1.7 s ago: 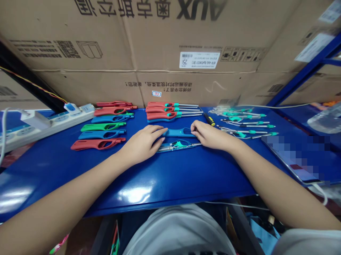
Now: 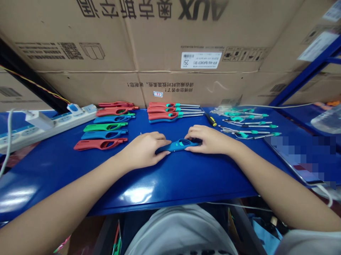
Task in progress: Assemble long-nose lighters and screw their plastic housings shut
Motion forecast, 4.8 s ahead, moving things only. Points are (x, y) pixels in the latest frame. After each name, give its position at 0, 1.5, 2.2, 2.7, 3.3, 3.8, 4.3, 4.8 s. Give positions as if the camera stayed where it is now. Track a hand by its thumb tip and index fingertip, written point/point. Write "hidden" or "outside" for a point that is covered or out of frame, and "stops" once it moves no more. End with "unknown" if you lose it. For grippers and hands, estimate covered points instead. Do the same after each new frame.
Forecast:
blue lighter housing cover: (176, 145) (175, 140) (173, 140) (173, 139) (171, 143) (168, 137) (168, 140) (169, 142)
blue lighter body with metal nozzle: (177, 148) (176, 142) (174, 143) (174, 140) (173, 145) (171, 138) (171, 142) (172, 143)
left hand: (168, 152)/(172, 145) (171, 143)/(171, 141) (173, 147)/(171, 142) (173, 145)/(171, 142) (171, 148)/(170, 144) (167, 142)/(166, 141) (172, 145)/(165, 152) (171, 146)/(165, 151)
right hand: (187, 150)/(186, 144) (185, 142)/(189, 141) (186, 142)/(181, 138) (187, 141)/(184, 138) (182, 145)/(181, 141) (194, 133)/(193, 133) (187, 141)/(186, 140) (187, 141)/(188, 143)

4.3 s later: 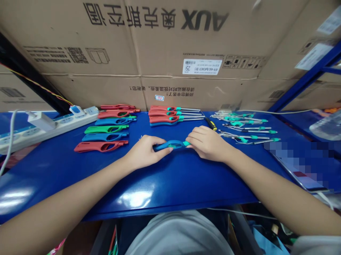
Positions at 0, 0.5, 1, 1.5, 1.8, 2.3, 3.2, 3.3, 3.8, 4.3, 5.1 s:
blue lighter housing cover: (168, 144) (169, 146) (171, 146) (173, 145) (176, 144) (178, 148) (175, 154) (175, 154) (175, 154) (183, 151) (183, 150)
blue lighter body with metal nozzle: (172, 145) (172, 147) (173, 147) (177, 147) (180, 145) (182, 148) (177, 155) (177, 155) (177, 155) (187, 151) (187, 151)
black and yellow screwdriver: (211, 124) (211, 124) (211, 124) (211, 124) (210, 125) (213, 120) (169, 143) (169, 143) (170, 144) (183, 128) (197, 126)
small silver screw: hidden hidden hidden hidden hidden hidden hidden hidden (141, 139) (157, 129) (173, 143)
left hand: (172, 149)/(165, 155) (172, 150)/(165, 155) (172, 149)/(171, 148) (172, 151)/(173, 141) (169, 152)/(169, 142) (168, 154)/(171, 148) (171, 158)/(174, 151) (170, 158)/(174, 151) (170, 158)/(173, 152) (173, 157)/(178, 148) (174, 142)/(175, 143)
right hand: (187, 145)/(186, 143) (187, 145)/(188, 146) (185, 146)/(186, 146) (189, 145)/(193, 144) (199, 127)/(203, 126) (213, 122)/(210, 116) (174, 148)/(165, 139) (174, 147)/(165, 140) (174, 147)/(167, 141) (191, 125)/(186, 126) (206, 115)/(202, 123)

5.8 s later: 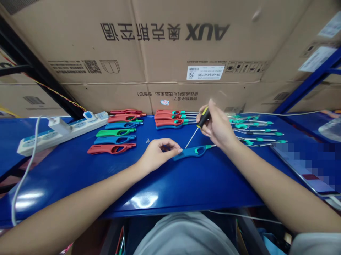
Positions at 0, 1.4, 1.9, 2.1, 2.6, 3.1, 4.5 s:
black and yellow screwdriver: (203, 119) (209, 123) (198, 124) (196, 125) (199, 124) (193, 129) (184, 133)
left hand: (183, 150)/(180, 150) (186, 155)/(183, 155) (186, 160)/(185, 159) (186, 160)/(185, 160) (179, 157)/(182, 150) (184, 165)/(186, 156) (187, 167)/(188, 155)
right hand: (211, 98)/(204, 110) (199, 122)/(211, 108) (190, 136)/(196, 107) (188, 138)/(193, 110) (191, 135)/(198, 108) (186, 140)/(190, 113) (186, 134)/(176, 119)

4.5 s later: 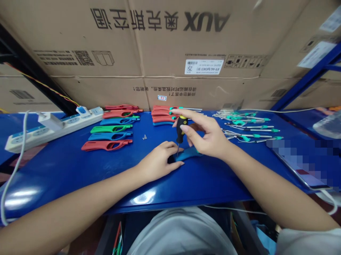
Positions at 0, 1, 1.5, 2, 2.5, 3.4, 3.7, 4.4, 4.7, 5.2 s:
black and yellow screwdriver: (181, 129) (185, 128) (192, 129) (185, 130) (186, 129) (188, 132) (191, 133) (185, 131) (185, 130) (184, 133)
right hand: (183, 130)/(173, 114) (189, 127)/(177, 112) (184, 130)/(181, 115) (188, 129)/(176, 114) (186, 128)/(179, 115) (183, 136)/(177, 122) (183, 138)/(178, 125) (187, 127)/(178, 117) (191, 126)/(176, 115) (181, 136)/(174, 126)

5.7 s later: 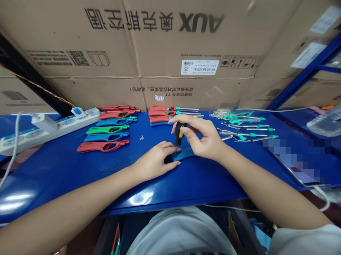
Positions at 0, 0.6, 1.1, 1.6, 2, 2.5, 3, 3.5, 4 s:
right hand: (182, 130)/(170, 124) (177, 133)/(171, 125) (175, 137)/(170, 130) (176, 137)/(172, 129) (174, 143)/(169, 134) (175, 139)/(168, 127) (181, 133)/(173, 129) (181, 132)/(172, 130) (180, 134)/(170, 127)

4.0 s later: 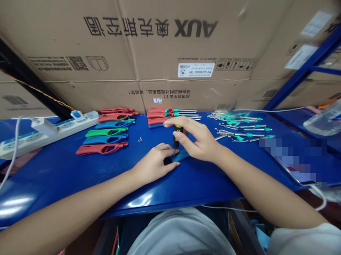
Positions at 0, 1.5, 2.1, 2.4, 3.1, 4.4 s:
blue lighter housing cover: (182, 155) (175, 145) (163, 130) (164, 129) (165, 129) (162, 129)
blue lighter body with metal nozzle: (185, 156) (180, 145) (167, 130) stops
black and yellow screwdriver: (177, 136) (206, 109) (213, 114) (210, 119) (207, 123) hidden
left hand: (179, 163)/(181, 154) (164, 151)/(168, 145) (152, 135)/(155, 130) (154, 134)/(155, 129) (155, 133)/(155, 129) (119, 122)/(119, 120)
right hand: (175, 135)/(166, 129) (198, 111)/(196, 105) (209, 115)/(206, 113) (209, 122)/(204, 119) (204, 126)/(203, 122) (189, 128)/(190, 131)

